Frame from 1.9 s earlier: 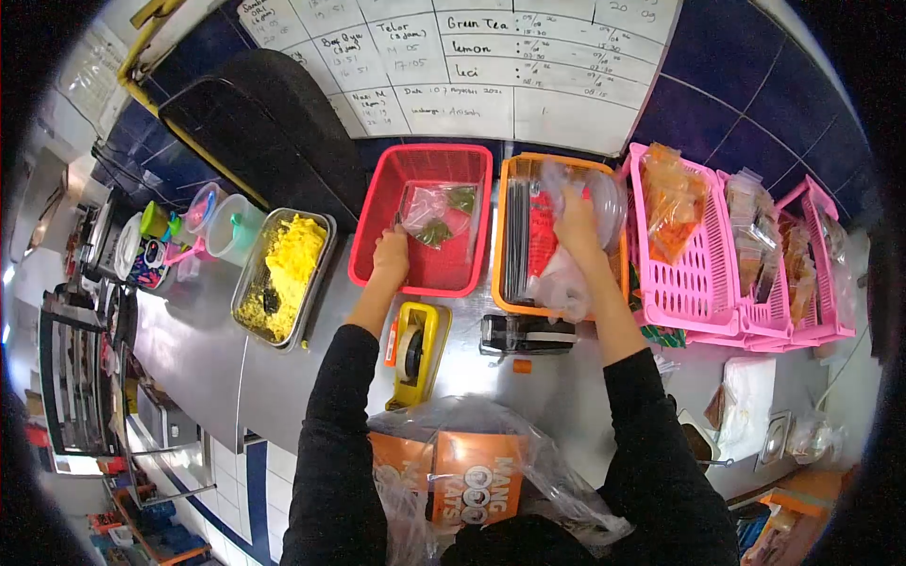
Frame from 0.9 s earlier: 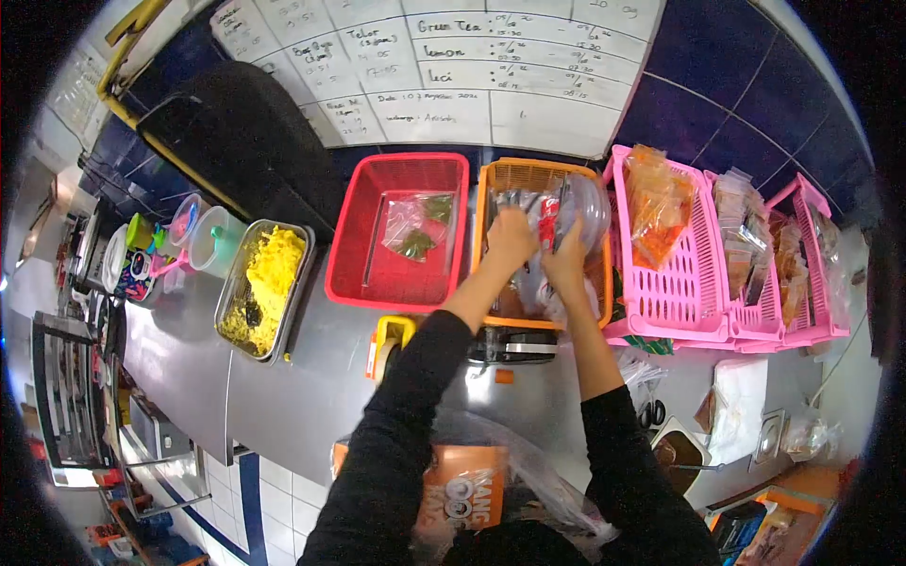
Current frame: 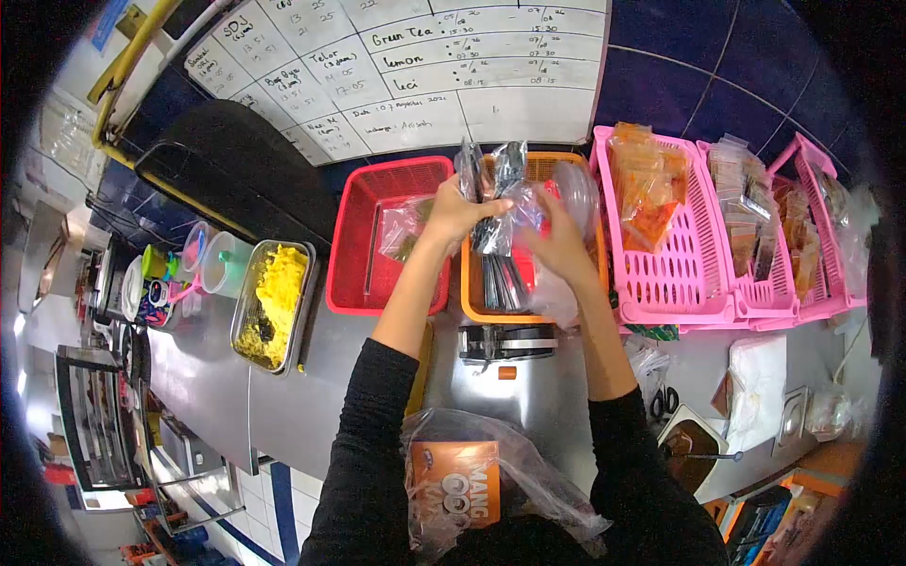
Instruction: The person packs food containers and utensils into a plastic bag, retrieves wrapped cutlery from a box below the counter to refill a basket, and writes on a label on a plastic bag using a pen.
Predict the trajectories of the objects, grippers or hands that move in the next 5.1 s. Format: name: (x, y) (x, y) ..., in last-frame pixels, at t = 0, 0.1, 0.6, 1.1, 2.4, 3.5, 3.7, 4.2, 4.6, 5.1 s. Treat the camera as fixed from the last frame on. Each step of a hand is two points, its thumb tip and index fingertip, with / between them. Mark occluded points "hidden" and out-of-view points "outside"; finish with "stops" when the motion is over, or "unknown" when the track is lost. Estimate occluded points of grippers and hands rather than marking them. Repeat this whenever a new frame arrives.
bunch of wrapped black spoons: (493, 191) (500, 194) (516, 194) (558, 208) (526, 234) (509, 246) (506, 248) (532, 221) (562, 189) (520, 229)
red, white and blue packs of plastic bags: (545, 255) (559, 273) (559, 273) (559, 273) (470, 238) (472, 237) (476, 239) (462, 237) stops
left hand: (510, 203)/(492, 184) (518, 208)/(501, 188) (525, 166)/(529, 174) (512, 178)/(536, 162) (468, 277)/(475, 265) (455, 277)/(468, 266) (453, 277)/(467, 265) (439, 244)/(441, 239) (437, 243)/(442, 228) (430, 252)/(435, 234)
right hand: (520, 223)/(533, 183) (529, 196)/(534, 178) (534, 185)/(535, 187) (543, 215)/(577, 193) (531, 255)/(540, 236) (527, 220)/(529, 202) (525, 253)/(527, 245) (549, 249)/(551, 243) (552, 229)/(587, 199) (511, 237)/(519, 234)

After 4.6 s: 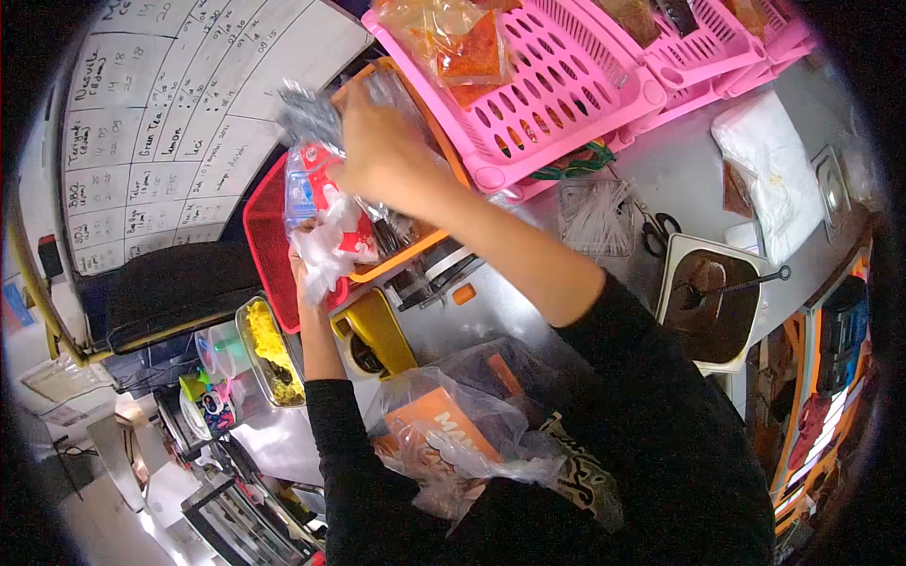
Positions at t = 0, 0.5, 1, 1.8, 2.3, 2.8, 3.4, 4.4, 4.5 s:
bunch of wrapped black spoons: (319, 125) (378, 159) (344, 170) (342, 173) (345, 163) (349, 138) (305, 137) outside outside
red, white and blue packs of plastic bags: (326, 215) (326, 216) (321, 219) (318, 216) (306, 218) (314, 217) (347, 212) stops
left hand: (314, 231)/(312, 216) (315, 242)/(312, 224) (318, 245)/(314, 225) (322, 240)/(316, 217) (310, 239)/(310, 219) (337, 224)/(333, 209) (347, 207)/(314, 161) outside/(247, 553) outside
right hand: (342, 164)/(357, 105) (372, 174)/(384, 161) (358, 168)/(358, 166) (363, 172)/(362, 159) (363, 166)/(362, 147) (368, 164)/(369, 144) (247, 243)/(241, 172) outside outside

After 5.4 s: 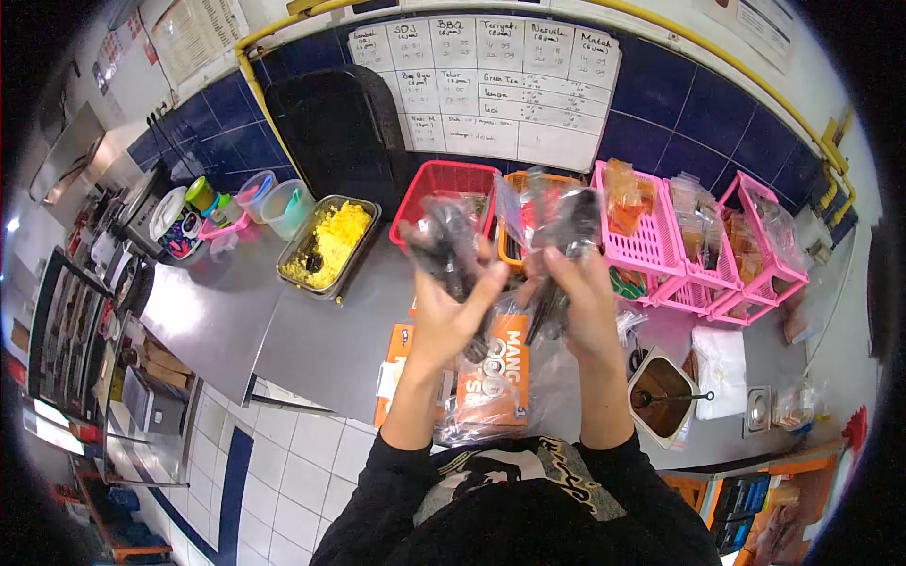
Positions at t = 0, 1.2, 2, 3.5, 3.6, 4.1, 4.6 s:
clear plastic bag with orange food boxes: (478, 375) (449, 391) (457, 379) (517, 382) (510, 382) (514, 385) (500, 385)
bunch of wrapped black spoons: (510, 262) (387, 365) hidden hidden hidden hidden hidden
left hand: (498, 260)/(480, 241) (330, 335)/(324, 307) (330, 321)/(322, 289) (557, 417)/(530, 372) (552, 404)/(523, 366) (534, 372)/(522, 356) (512, 360)/(519, 367)
right hand: (554, 243)/(538, 246) (412, 353)/(384, 339) (574, 364)/(608, 350) (428, 437)/(406, 415) (435, 459)/(421, 439) (492, 464)/(496, 452) (526, 448)/(565, 416)

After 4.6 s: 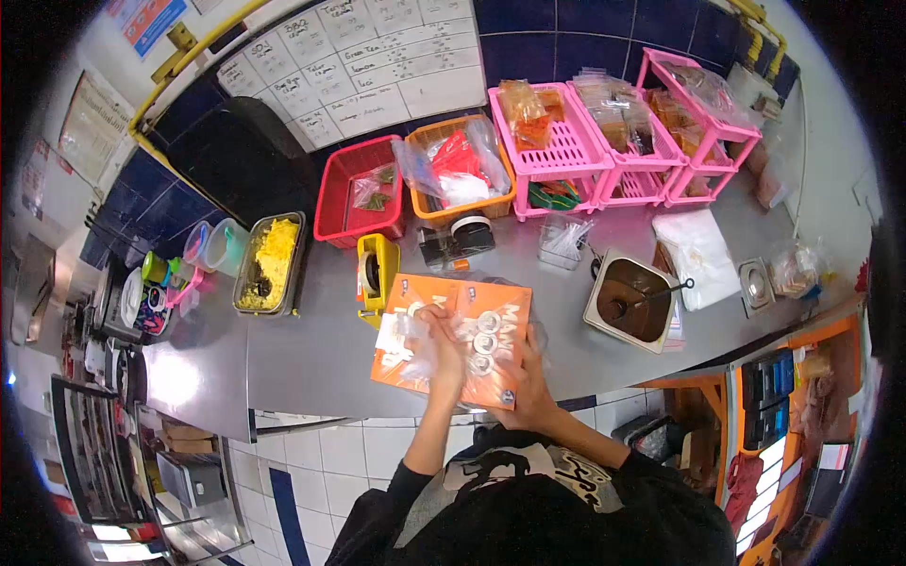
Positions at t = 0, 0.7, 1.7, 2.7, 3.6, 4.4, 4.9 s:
clear plastic bag with orange food boxes: (456, 340) (467, 351) (476, 349) (469, 354) (470, 342) (647, 307) (802, 202)
left hand: (434, 311)/(447, 316) (465, 326)/(468, 303) (432, 332)/(437, 317) (432, 326)/(426, 306) (436, 340)/(451, 333) (713, 189)/(700, 150) (827, 123)/(822, 114)
right hand: (487, 396)/(507, 352) (556, 222)/(554, 222) (461, 324)/(459, 318) (449, 348)/(441, 340) (476, 317)/(477, 317) (791, 495)/(789, 491) unknown

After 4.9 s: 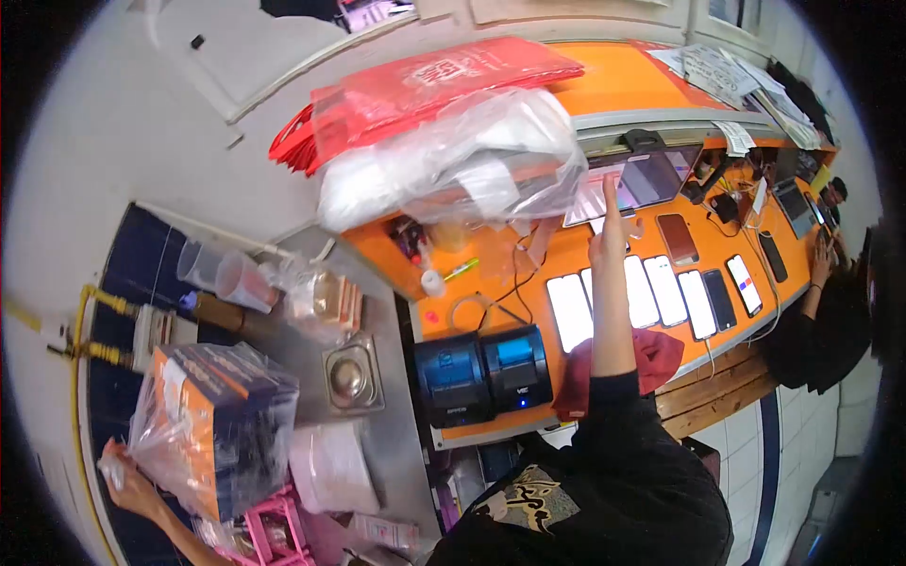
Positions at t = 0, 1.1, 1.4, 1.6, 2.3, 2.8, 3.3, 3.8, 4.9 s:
clear plastic bag with orange food boxes: (215, 424) (259, 370) (259, 370) (259, 370) (259, 370) hidden hidden hidden hidden
left hand: (113, 448)/(109, 437) (187, 424)/(160, 404) unknown
right hand: (605, 181)/(638, 219) (600, 309)/(593, 293) (545, 500)/(545, 473) outside outside outside outside outside outside

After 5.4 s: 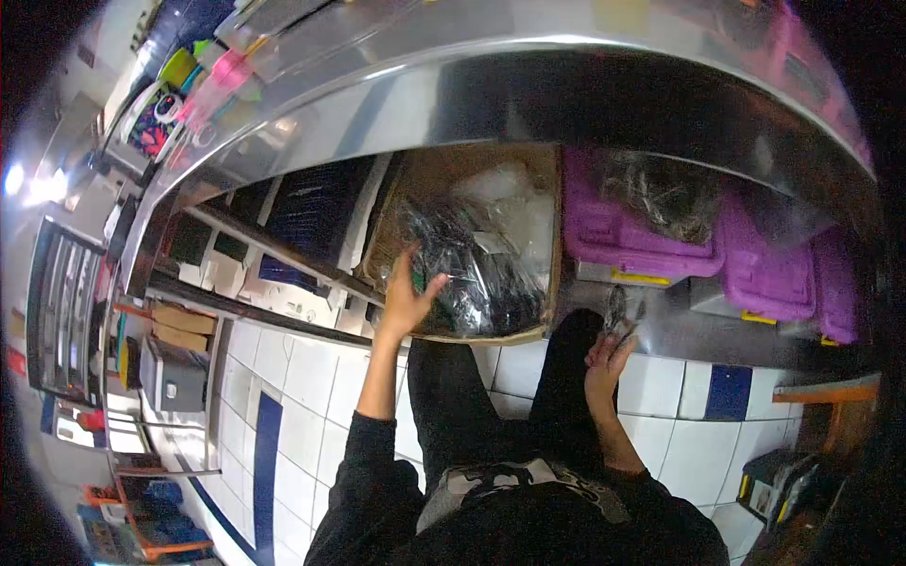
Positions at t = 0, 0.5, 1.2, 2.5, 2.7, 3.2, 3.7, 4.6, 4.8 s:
large clear bag of wrapped cutlery: (474, 269) (451, 253) (451, 253) (440, 270) (429, 280) (319, 278) stops
bunch of wrapped black spoons: (617, 323) (363, 380) (363, 308) (396, 226) (376, 220) (339, 304) (331, 320) (318, 326) (322, 328)
bunch of wrapped black spoons: hidden hidden hidden hidden (445, 232) (360, 263) (352, 280) (388, 298) (397, 292)
left hand: (441, 273)/(417, 239) (337, 353)/(326, 349) (355, 302)/(352, 299) (409, 218)/(408, 219) (379, 215)/(383, 215) (356, 292)/(344, 272) (346, 302)/(337, 295) (316, 307)/(324, 305) (321, 310)/(328, 301)
right hand: (604, 331)/(623, 314) (385, 315)/(386, 302) (379, 317)/(381, 316) (458, 249)/(462, 242) (448, 239)/(450, 231) (358, 273)/(361, 254) (349, 294)/(353, 274) (380, 285)/(380, 277) (393, 281)/(398, 268)

